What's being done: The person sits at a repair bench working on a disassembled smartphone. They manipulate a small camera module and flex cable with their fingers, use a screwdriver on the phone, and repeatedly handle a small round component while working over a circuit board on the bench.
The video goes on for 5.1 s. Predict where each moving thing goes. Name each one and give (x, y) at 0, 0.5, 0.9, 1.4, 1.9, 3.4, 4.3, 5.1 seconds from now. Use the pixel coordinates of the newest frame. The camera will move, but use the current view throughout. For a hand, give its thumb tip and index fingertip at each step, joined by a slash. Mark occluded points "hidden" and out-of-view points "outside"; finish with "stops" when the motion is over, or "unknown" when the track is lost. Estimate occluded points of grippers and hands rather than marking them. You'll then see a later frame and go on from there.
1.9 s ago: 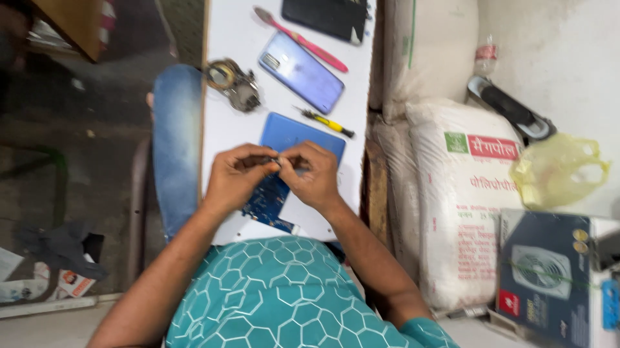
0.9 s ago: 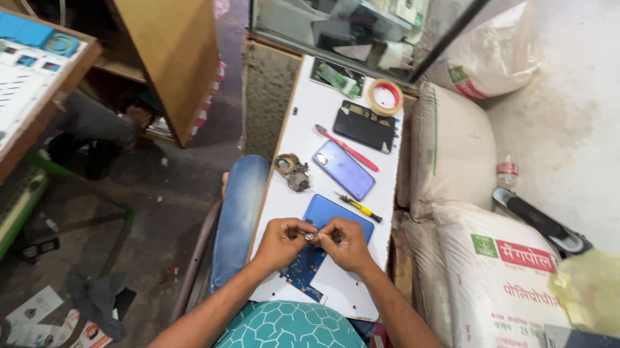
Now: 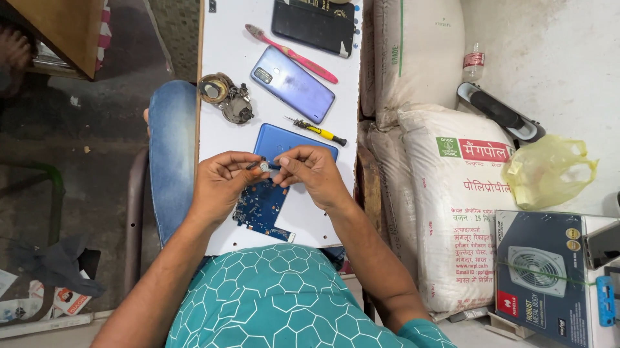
small round silver component: (264, 166) (259, 167) (256, 166) (258, 167) (242, 160) (232, 187) (244, 191) (246, 192)
left hand: (257, 170)/(259, 159) (251, 169)/(254, 158) (250, 168)/(252, 158) (251, 169)/(253, 159) (236, 162)/(237, 152) (242, 180)/(238, 174) (242, 195)/(241, 181) (250, 198)/(251, 186)
right hand: (283, 159)/(276, 160) (282, 161)/(280, 159) (283, 165)/(283, 161) (280, 167)/(280, 162) (288, 164)/(287, 158) (326, 197)/(336, 187) (335, 188)/(341, 178) (329, 182)/(331, 172)

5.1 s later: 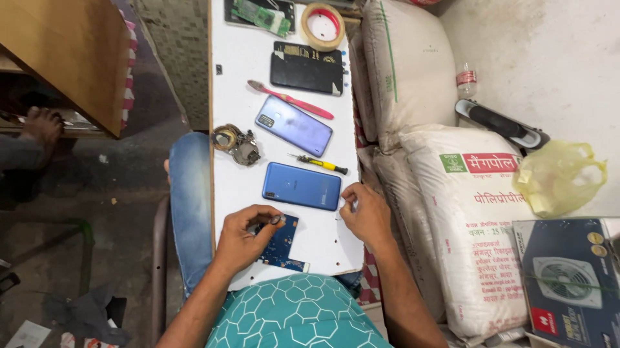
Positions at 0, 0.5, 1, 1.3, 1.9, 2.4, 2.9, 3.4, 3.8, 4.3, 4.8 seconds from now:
right hand: (345, 205)/(346, 195) (355, 205)/(348, 197) (350, 206)/(344, 199) (350, 198)/(346, 190) (348, 199)/(344, 190) (349, 199)/(347, 191) (351, 200)/(350, 192) (350, 203)/(351, 199) (343, 192)/(347, 189) (253, 150)/(249, 143) (293, 162)/(290, 152)

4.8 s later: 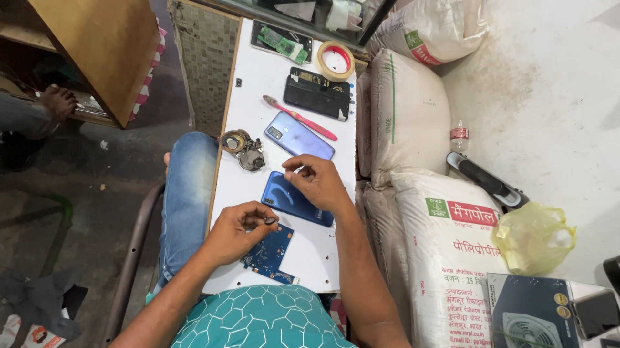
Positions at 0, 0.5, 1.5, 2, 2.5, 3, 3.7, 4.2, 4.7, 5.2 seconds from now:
small round silver component: (269, 220) (260, 221) (248, 220) hidden hidden hidden hidden hidden (203, 179) (212, 188)
small dark metal camera module: hidden hidden (245, 160) (246, 162) (247, 165) (246, 182) (238, 178) (233, 177) (235, 164) (240, 177)
left hand: (270, 229)/(272, 221) (260, 227)/(265, 217) (252, 228)/(255, 217) (251, 225)/(254, 211) (237, 171)/(243, 166) (239, 182)/(243, 183) (231, 177)/(238, 181) (230, 172)/(235, 179) (234, 177)/(232, 162) (240, 182)/(240, 174)
right hand: (286, 175)/(285, 166) (275, 189)/(275, 181) (247, 169)/(248, 156) (248, 164)/(250, 157) (249, 163)/(247, 161) (253, 182)/(250, 184) (243, 155)/(240, 146) (235, 178)/(234, 167) (240, 167)/(240, 162) (244, 184)/(243, 177)

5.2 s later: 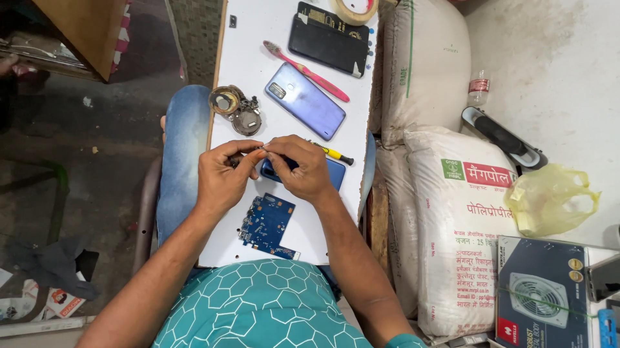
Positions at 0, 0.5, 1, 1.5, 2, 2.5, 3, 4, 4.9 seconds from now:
small round silver component: (233, 160) (235, 159) (242, 165) (249, 173) (242, 181) (244, 182) (244, 184) hidden hidden
small dark metal camera module: (263, 148) (283, 142) (293, 143) (278, 152) (270, 171) (277, 167) (276, 173) (279, 185) (278, 186)
left hand: (264, 153)/(263, 144) (263, 146)/(265, 135) (257, 122)/(261, 112) (279, 157)/(277, 145) (267, 177)/(270, 165) (275, 176)/(275, 163) (284, 184)/(283, 164) (278, 192)/(279, 180) (277, 191)/(278, 180)
right hand: (269, 156)/(268, 148) (289, 142)/(286, 141) (297, 138)/(296, 140) (283, 159)/(282, 152) (275, 178)/(277, 171) (283, 170)/(279, 167) (283, 172)/(278, 172) (281, 186)/(283, 186) (280, 188)/(282, 185)

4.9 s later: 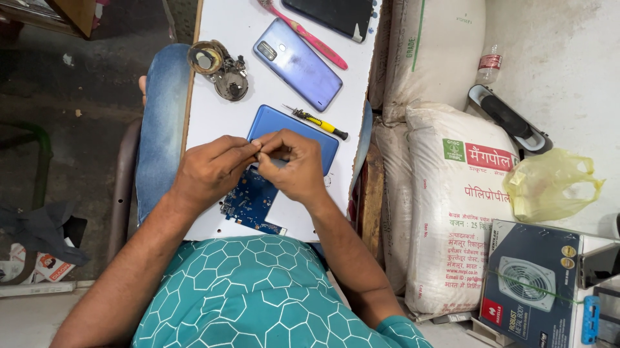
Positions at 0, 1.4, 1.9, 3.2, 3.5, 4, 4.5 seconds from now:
small round silver component: hidden (196, 151) (199, 151) (208, 164) (208, 165) (215, 165) (217, 166)
small dark metal camera module: (257, 151) (227, 128) (233, 133) (248, 158) (249, 153) (255, 157) (256, 158)
left hand: (255, 157)/(257, 145) (234, 138)/(225, 118) (236, 145)/(235, 125) (255, 173)/(245, 154) (254, 167)/(248, 147) (252, 166)/(254, 149) (253, 166)/(254, 152)
right hand: (260, 154)/(262, 151) (230, 76)/(230, 67) (221, 68)/(226, 66) (289, 146)/(288, 142) (275, 156)/(275, 143) (268, 164)/(269, 155) (262, 165)/(263, 158)

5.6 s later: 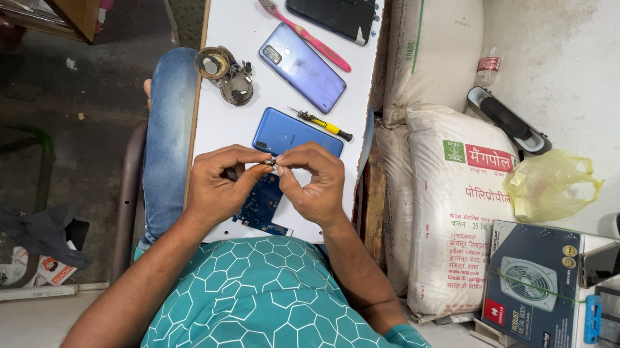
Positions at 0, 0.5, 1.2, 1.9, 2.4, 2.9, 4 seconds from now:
small dark metal camera module: (272, 161) (277, 163) (276, 167) (276, 180) (274, 177) (278, 171) (270, 171)
left hand: (268, 169)/(269, 157) (271, 172)/(273, 158) (272, 175)/(276, 161) (268, 185)/(274, 176) (269, 184)/(275, 174) (274, 177)/(275, 165) (267, 175)/(271, 165)
right hand: (281, 167)/(280, 163) (291, 167)/(287, 162) (289, 169)/(284, 164) (288, 180)/(283, 179) (288, 179)/(282, 178) (288, 171)/(283, 167) (306, 160)/(295, 154)

